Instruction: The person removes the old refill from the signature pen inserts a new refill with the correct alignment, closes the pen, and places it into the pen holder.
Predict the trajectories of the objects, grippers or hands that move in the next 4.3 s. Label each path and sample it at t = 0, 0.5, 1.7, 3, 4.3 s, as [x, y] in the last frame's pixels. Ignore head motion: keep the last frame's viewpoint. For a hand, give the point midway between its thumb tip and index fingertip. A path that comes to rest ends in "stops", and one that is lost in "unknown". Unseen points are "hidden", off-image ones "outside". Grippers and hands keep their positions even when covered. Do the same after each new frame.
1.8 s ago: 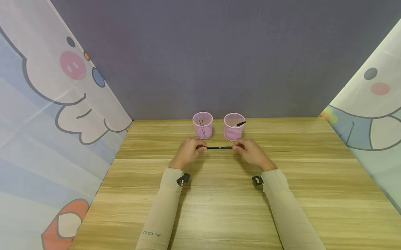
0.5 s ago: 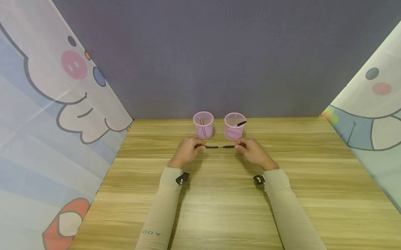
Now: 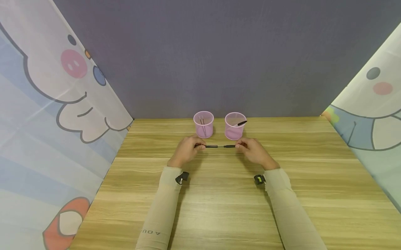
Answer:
black pen barrel with clip: [207, 147] [206, 146] [205, 146] [203, 146] [210, 156]
left hand: [204, 149] [204, 148] [202, 148] [200, 148] [207, 159]

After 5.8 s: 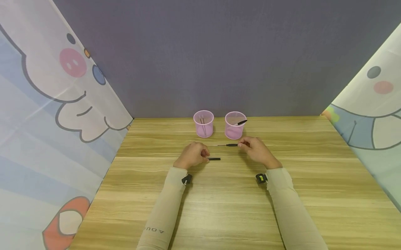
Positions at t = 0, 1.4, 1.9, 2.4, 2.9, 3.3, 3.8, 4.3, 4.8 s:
left hand: [208, 161] [213, 149] [214, 150] [213, 151] [213, 149] [212, 149] [211, 149] [209, 148] [207, 147]

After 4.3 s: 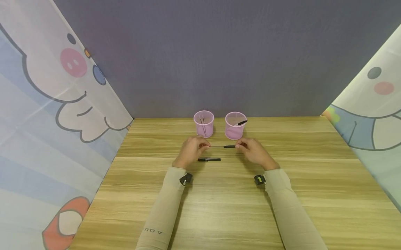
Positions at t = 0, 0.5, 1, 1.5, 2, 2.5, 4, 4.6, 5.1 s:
thin pen refill: [219, 147] [217, 146] [216, 146] [215, 145] [213, 145] [212, 146] [206, 151] stops
left hand: [209, 148] [207, 148] [206, 147] [205, 147] [204, 146] [202, 147] [197, 153] stops

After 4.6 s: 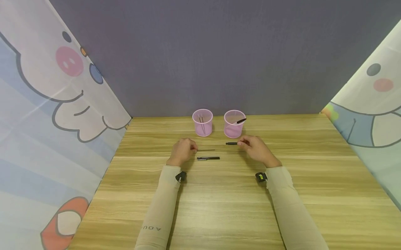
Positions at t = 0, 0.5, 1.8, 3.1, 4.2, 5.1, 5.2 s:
thin pen refill: [203, 125] [203, 125] [203, 125] [203, 125] hidden [200, 117] [200, 117]
left hand: [195, 153] [195, 153] [196, 128] [197, 115] [201, 112] [195, 112] [193, 112]

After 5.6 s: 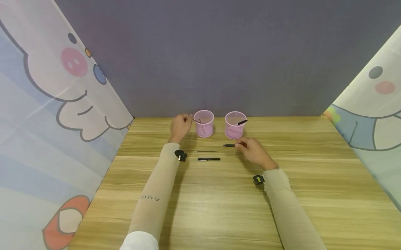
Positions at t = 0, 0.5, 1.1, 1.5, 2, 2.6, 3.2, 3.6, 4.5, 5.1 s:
thin pen refill: [196, 121] [198, 123] [205, 137] [207, 141] [208, 142] [209, 143] [210, 143] stops
left hand: [188, 120] [190, 128] [195, 139] [197, 142] [197, 144] [198, 145] stops

